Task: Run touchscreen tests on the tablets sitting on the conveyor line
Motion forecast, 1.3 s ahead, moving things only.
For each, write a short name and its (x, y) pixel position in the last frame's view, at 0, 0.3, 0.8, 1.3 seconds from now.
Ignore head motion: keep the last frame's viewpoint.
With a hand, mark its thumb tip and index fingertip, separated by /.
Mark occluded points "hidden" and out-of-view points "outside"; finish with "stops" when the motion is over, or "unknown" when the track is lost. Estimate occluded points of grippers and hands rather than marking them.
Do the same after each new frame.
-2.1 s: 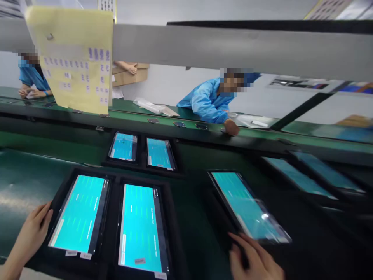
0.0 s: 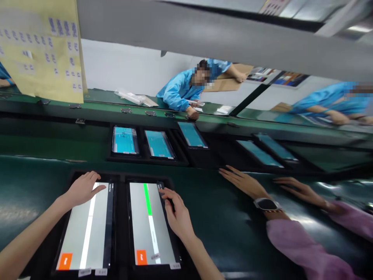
left hand: (106, 186)/(101, 181) (101, 179)/(99, 177) (107, 190)/(103, 177) (97, 192)/(100, 183)
right hand: (167, 197)/(162, 195) (152, 160)/(154, 155) (146, 185)/(143, 182) (143, 178)/(148, 186)

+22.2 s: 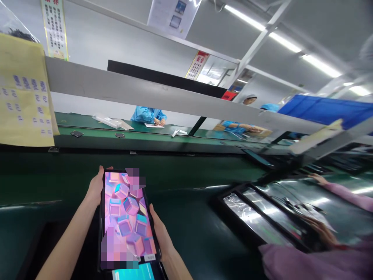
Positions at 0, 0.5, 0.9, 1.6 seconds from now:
black tablet with two stickers: (127, 218) (145, 200) (148, 193) (146, 195)
left hand: (103, 165)/(111, 169) (138, 212)/(137, 207) (159, 266)/(149, 239) (161, 232)/(150, 209)
right hand: (149, 204)/(133, 206) (163, 197)/(147, 197) (168, 197)/(153, 197) (165, 196)/(150, 196)

